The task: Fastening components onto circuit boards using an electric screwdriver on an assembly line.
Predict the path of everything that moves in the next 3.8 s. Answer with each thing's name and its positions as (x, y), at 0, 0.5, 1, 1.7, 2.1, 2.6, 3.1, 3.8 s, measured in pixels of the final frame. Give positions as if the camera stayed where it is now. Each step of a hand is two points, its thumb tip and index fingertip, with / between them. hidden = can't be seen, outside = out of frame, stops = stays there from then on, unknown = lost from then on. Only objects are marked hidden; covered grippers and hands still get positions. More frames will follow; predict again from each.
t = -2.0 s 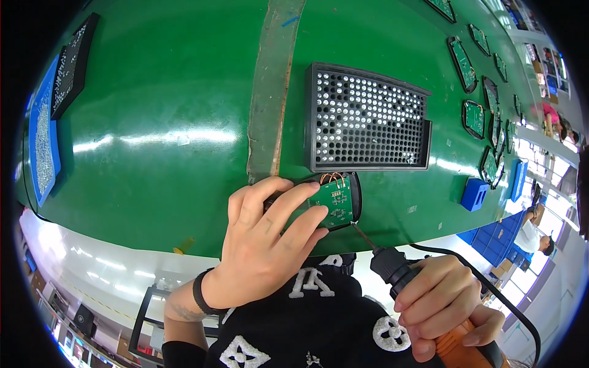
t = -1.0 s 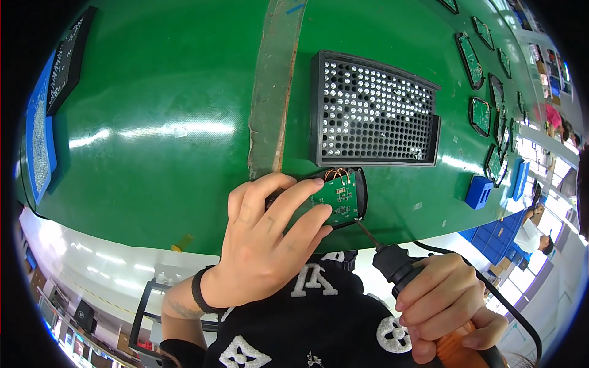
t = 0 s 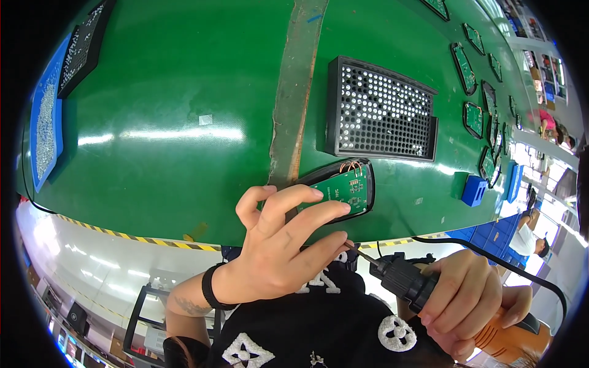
orange electric screwdriver: (460, 308) (459, 312) (457, 311) (408, 298) (418, 295) (440, 296) (421, 293) (395, 287)
left hand: (332, 249)/(336, 237) (331, 253)/(332, 242) (323, 247)/(323, 228) (296, 215)/(293, 187) (292, 220)/(297, 200) (294, 224)/(303, 203) (292, 214)/(288, 187) unknown
right hand: (456, 352)/(510, 313) (450, 359)/(506, 314) (454, 353)/(512, 311) outside/(520, 324) (425, 367)/(544, 308) (441, 366)/(523, 306) (395, 356)/(500, 304) (364, 350)/(483, 307)

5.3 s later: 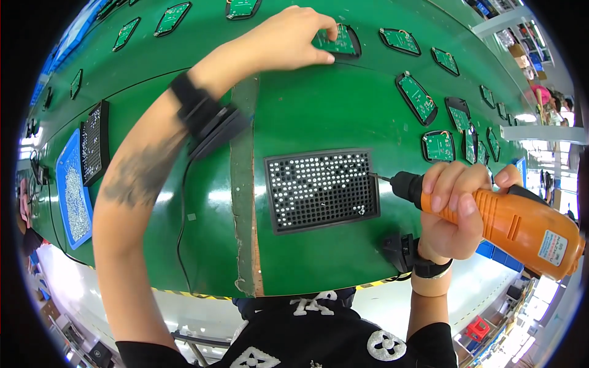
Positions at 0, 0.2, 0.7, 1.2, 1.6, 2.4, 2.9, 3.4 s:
orange electric screwdriver: (488, 216) (485, 210) (469, 205) (436, 326) (392, 337) (388, 332) (381, 327) (432, 219)
green circuit board in black housing: (336, 41) (326, 160) (302, 254) (300, 254) (302, 253) (302, 252) (302, 253) (310, 256)
left hand: (330, 60)/(332, 38) (296, 195)/(312, 158) (299, 283)/(303, 266) (299, 274)/(303, 258) (298, 275)/(302, 259) (298, 276)/(302, 260) (303, 275)/(306, 263) (295, 272)/(288, 250)
right hand: (469, 196)/(504, 173) (465, 191)/(496, 165) (457, 186)/(495, 158) outside/(496, 351) outside/(419, 360) (370, 365)/(414, 351) (365, 350)/(398, 344) (459, 223)/(479, 189)

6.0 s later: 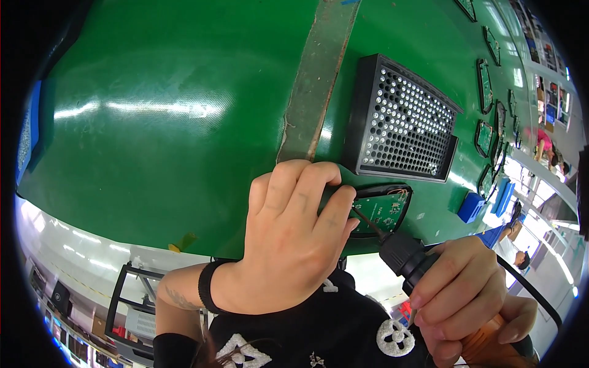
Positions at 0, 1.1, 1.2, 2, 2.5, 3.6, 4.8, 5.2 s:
orange electric screwdriver: (456, 308) (534, 193) (546, 203) (539, 204) (537, 207) (456, 306) (532, 222) (531, 190)
green circuit board in black housing: (375, 211) outside hidden hidden hidden hidden hidden hidden
green circuit board in black housing: (465, 7) (465, 7) (465, 7) (357, 243) (356, 197) (361, 197) (369, 200) (381, 201)
right hand: (443, 359)/(539, 335) (557, 209)/(546, 155) (554, 203)/(561, 170) (545, 176)/(567, 177) (550, 202)/(555, 195) (435, 339)/(501, 336) (559, 235)/(549, 233) (555, 188)/(543, 188)

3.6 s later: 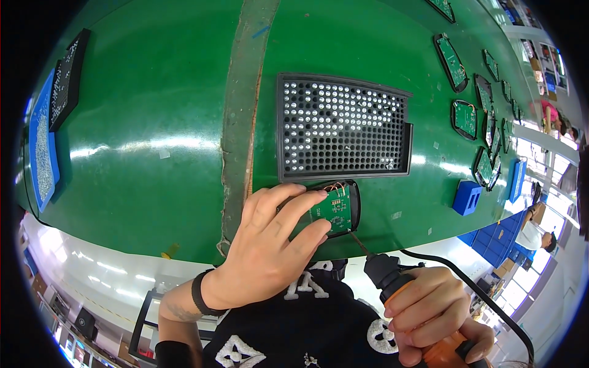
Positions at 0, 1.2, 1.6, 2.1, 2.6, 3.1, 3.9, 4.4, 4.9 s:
orange electric screwdriver: (428, 322) (528, 199) (517, 157) (516, 154) (516, 188) (529, 247) (423, 323) (420, 328) (412, 330)
green circuit board in black housing: (324, 210) (328, 211) (345, 212) (348, 213) (355, 214) (357, 214) (353, 217) (350, 218) (346, 218)
left hand: (311, 238)/(323, 225) (292, 233)/(285, 204) (318, 230)/(310, 203) (322, 231)/(315, 206) (329, 228)/(323, 204) (330, 224)/(327, 203) unknown
right hand: (404, 361)/(490, 362) (570, 205)/(555, 206) (549, 142)/(533, 147) (543, 140)/(532, 137) (543, 172)/(540, 158) (552, 250)/(557, 228) (395, 359)/(491, 348) outside/(487, 355) outside/(486, 362)

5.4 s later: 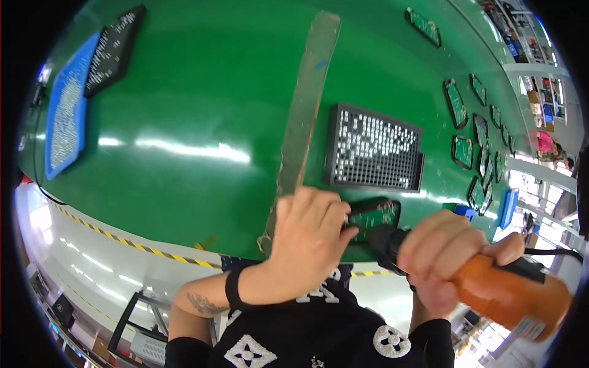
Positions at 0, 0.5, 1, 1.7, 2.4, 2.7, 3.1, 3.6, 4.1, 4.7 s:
orange electric screwdriver: (469, 276) (526, 224) (525, 203) (519, 212) (457, 307) (454, 304) (463, 301) (505, 258) (515, 177) (494, 259)
green circuit board in black housing: (368, 221) outside outside stops
green circuit board in black housing: (423, 27) (423, 27) (435, 32) (357, 223) (361, 220) (362, 220) (364, 218) (368, 222) (377, 221) (376, 221)
left hand: (342, 231)/(345, 213) outside (420, 41)/(425, 27) (334, 253)/(351, 234) unknown
right hand: (445, 295)/(525, 247) (529, 209)/(546, 193) (512, 175)/(533, 165) (526, 208)/(536, 192) (427, 324)/(485, 314) (424, 321)/(481, 314) (421, 316)/(485, 301) (498, 277)/(537, 239) (514, 158)/(541, 136) (505, 281)/(547, 244)

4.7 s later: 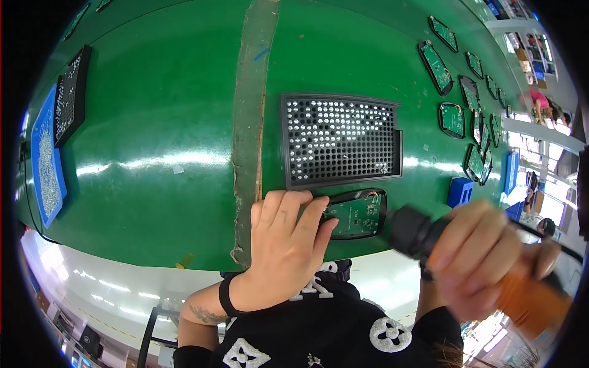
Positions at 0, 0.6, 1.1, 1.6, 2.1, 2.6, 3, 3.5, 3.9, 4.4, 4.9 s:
orange electric screwdriver: (483, 267) (437, 292) (438, 294) (511, 302) (560, 235) (547, 162) (529, 151) (519, 144) (462, 312) (444, 313) (446, 308)
green circuit board in black housing: (351, 214) (351, 215) (350, 214) (371, 238) outside outside outside hidden hidden hidden hidden
green circuit board in black housing: (443, 33) (443, 33) (443, 33) (443, 33) (436, 28) (428, 10) (333, 222) (337, 219) stops
left hand: (325, 223)/(325, 201) (327, 223)/(329, 201) (330, 223)/(328, 199) (350, 229)/(345, 217) (423, 31)/(427, 5) (402, 19)/(411, 2) (321, 263)/(333, 242) (329, 247)/(334, 229) (324, 245)/(332, 229) (324, 244)/(339, 228) (325, 243)/(339, 227)
right hand: (496, 294)/(552, 250) (397, 324)/(493, 288) (387, 312)/(480, 279) unknown

